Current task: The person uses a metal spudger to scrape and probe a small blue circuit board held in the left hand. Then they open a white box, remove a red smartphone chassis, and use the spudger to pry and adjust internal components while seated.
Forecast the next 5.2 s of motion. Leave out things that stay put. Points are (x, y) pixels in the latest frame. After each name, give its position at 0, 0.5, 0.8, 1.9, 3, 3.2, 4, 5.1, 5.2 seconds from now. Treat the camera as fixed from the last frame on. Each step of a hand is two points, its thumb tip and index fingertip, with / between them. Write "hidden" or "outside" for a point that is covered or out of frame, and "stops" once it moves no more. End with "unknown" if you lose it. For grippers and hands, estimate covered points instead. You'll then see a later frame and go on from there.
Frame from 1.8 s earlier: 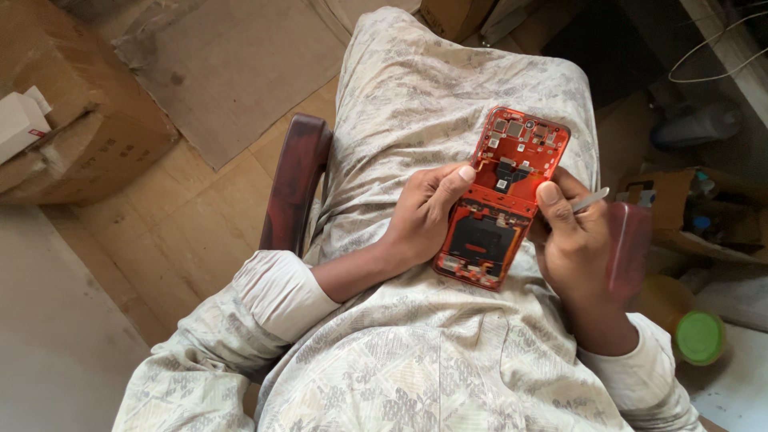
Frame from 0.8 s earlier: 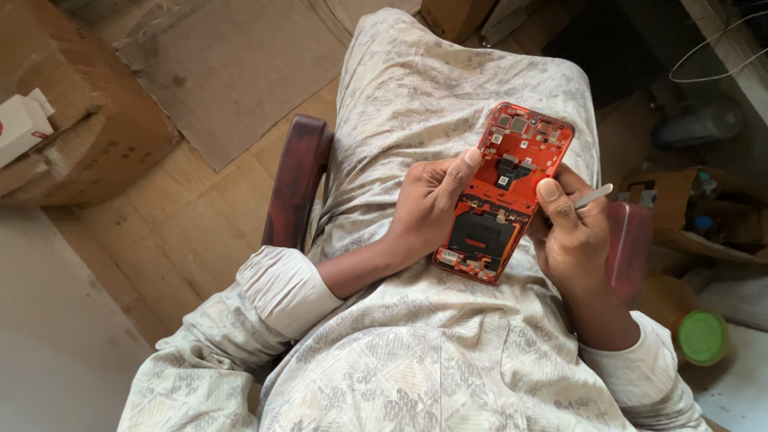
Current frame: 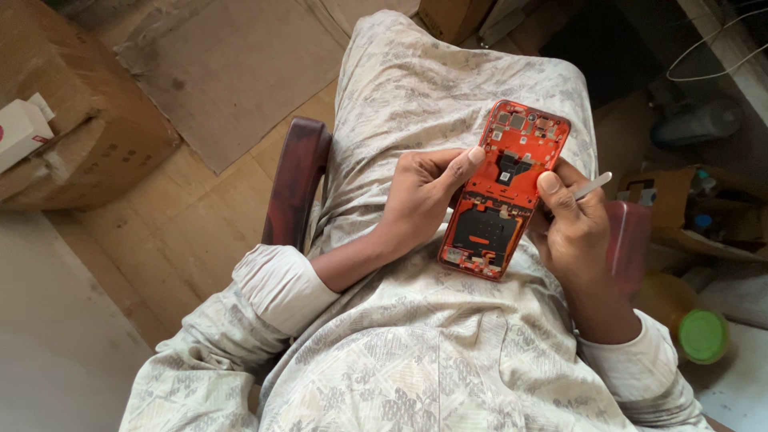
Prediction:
red smartphone chassis: (504, 191) (507, 197) (507, 193) (493, 187) (491, 187) (487, 186) (471, 175) (482, 181) (483, 180)
metal spudger: (586, 190) (587, 186) (586, 188) (561, 184) (564, 183) (645, 189) (563, 175) (520, 178) (520, 179)
left hand: (477, 155)/(495, 172) (471, 174)/(494, 167) (479, 159)/(491, 177) (471, 146)/(491, 150) (450, 126)/(520, 157) (455, 141)/(529, 146) (454, 163)/(512, 148) (470, 200)/(516, 164) (475, 199)/(518, 162)
right hand: (549, 175)/(525, 157) (548, 174)/(522, 161) (548, 176)/(527, 166) (537, 171)/(513, 159) (553, 166)/(549, 162) (660, 164)/(602, 148) (592, 212)/(560, 189) (521, 185)/(525, 177) (521, 186)/(525, 175)

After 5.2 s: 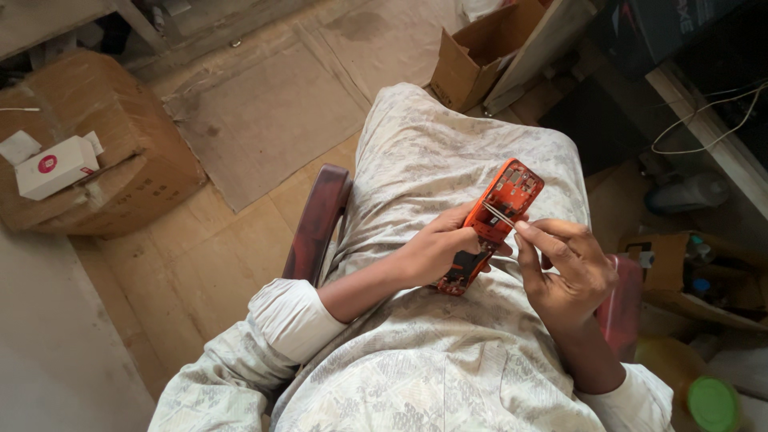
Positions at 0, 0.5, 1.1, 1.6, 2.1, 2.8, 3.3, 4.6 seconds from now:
metal spudger: (518, 227) (514, 228) (524, 230) (525, 227) (530, 227) (526, 227) (530, 225) (545, 222)
right hand: (520, 233)/(523, 223) (512, 234)/(518, 223) (515, 235)/(525, 215) (515, 232)/(526, 211) (520, 229)/(531, 218) (515, 233)/(531, 221) (519, 225)/(531, 214) (528, 222)/(535, 210)

